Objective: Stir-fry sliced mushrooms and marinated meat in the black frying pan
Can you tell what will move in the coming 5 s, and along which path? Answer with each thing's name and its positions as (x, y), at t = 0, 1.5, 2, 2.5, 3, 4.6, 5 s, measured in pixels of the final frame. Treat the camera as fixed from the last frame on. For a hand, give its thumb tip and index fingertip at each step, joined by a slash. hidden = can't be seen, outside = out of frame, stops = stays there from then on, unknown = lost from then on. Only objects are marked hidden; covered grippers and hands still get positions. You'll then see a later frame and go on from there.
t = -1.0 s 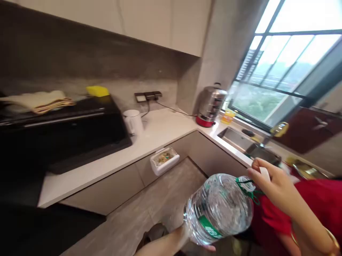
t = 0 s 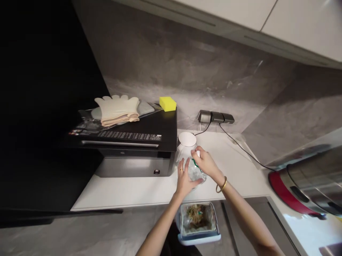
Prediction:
left hand: (201, 181)/(189, 160) (199, 193)/(190, 169) unknown
right hand: (194, 152)/(195, 155) (207, 162)/(216, 162) unknown

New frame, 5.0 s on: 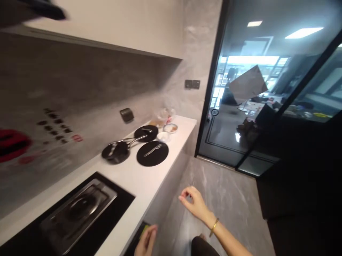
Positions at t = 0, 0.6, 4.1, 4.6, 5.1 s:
left hand: (158, 225)/(159, 223) (200, 137)/(200, 139) (224, 83)/(223, 81) (218, 74)/(218, 73) (209, 70)/(209, 71)
right hand: (181, 197)/(183, 198) (214, 116)/(212, 116) unknown

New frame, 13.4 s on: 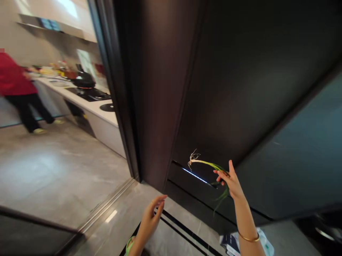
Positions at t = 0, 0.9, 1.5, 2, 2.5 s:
green onion: (218, 169) (70, 125) outside outside outside
left hand: (164, 204)/(166, 199) (52, 141)/(53, 145) unknown
right hand: (219, 172)/(231, 161) (63, 123)/(66, 130) outside outside outside

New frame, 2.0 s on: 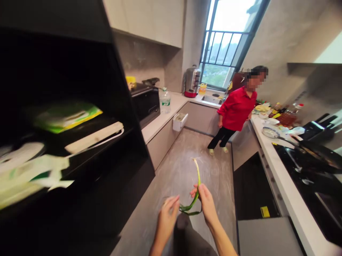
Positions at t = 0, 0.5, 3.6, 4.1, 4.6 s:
green onion: (198, 189) (204, 113) (220, 99) stops
left hand: (179, 204)/(180, 200) (204, 106)/(205, 111) (220, 99)/(220, 100) stops
right hand: (200, 184)/(194, 186) (204, 111)/(201, 116) (220, 97)/(219, 99) unknown

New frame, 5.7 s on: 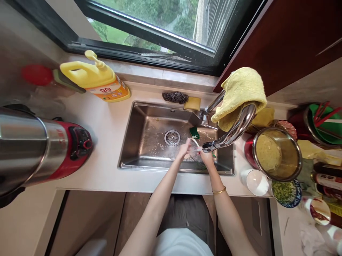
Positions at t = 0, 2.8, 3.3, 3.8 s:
green onion: (197, 145) (193, 152) (211, 151) (216, 153)
right hand: (199, 148)/(198, 152) (197, 142)/(195, 140) (227, 139)/(225, 142) (237, 150)/(237, 149)

